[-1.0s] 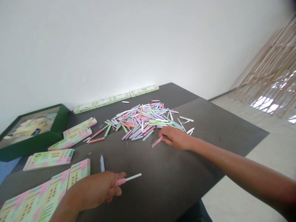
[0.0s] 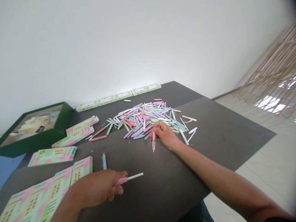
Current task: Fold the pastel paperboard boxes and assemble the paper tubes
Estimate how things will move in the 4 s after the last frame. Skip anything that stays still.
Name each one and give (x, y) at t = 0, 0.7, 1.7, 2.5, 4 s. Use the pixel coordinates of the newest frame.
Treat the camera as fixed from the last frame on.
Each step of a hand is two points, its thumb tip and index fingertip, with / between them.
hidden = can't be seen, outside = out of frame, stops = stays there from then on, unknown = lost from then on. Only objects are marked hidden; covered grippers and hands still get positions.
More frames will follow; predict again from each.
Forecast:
pink pen upper barrel: (154, 141) (155, 145) (149, 166) (139, 172) (137, 175)
right hand: (153, 128)/(154, 129) (153, 145)/(151, 148) (147, 170)/(142, 170) (137, 176)/(141, 172) (136, 181)/(137, 174)

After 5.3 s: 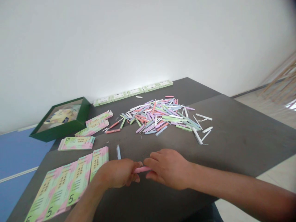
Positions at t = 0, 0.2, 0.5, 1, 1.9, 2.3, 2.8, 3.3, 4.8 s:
pink pen grip section with white refill: (138, 170) (138, 171) (138, 170) (137, 167) (136, 164) (137, 165) (137, 165) (137, 166) (137, 149)
pink pen upper barrel: (148, 168) (147, 169) (148, 169) (145, 164) (144, 162) (143, 163) (147, 162) (146, 163) (147, 139)
right hand: (148, 177)/(149, 168) (149, 173)/(150, 168) (148, 179)/(147, 167) (147, 170)/(147, 164) (145, 166)/(148, 162) (146, 168)/(148, 163) (146, 172)/(148, 161) (148, 168)/(148, 163) (152, 131)/(149, 135)

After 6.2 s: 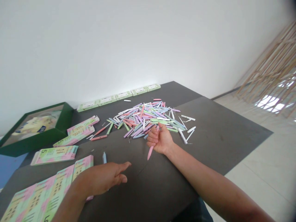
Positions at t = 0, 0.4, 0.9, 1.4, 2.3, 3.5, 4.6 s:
pink pen upper barrel: (155, 136) (155, 136) (155, 136) (155, 137) (152, 136) hidden (109, 156)
left hand: (125, 179)/(129, 165) (126, 179)/(131, 169) (127, 179)/(130, 171) (126, 179)/(130, 172) (127, 179)/(129, 172) (106, 205)/(116, 190) (111, 198)/(116, 183)
right hand: (158, 123)/(159, 135) (159, 121)/(157, 136) (159, 121)/(157, 136) (157, 124)/(158, 135) (152, 127)/(152, 133) unknown

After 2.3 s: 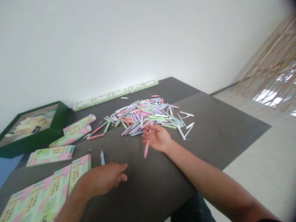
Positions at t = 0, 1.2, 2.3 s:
pink pen upper barrel: (150, 134) hidden (107, 155)
left hand: (125, 177)/(127, 170) (104, 205)/(114, 188) (109, 196)/(114, 182)

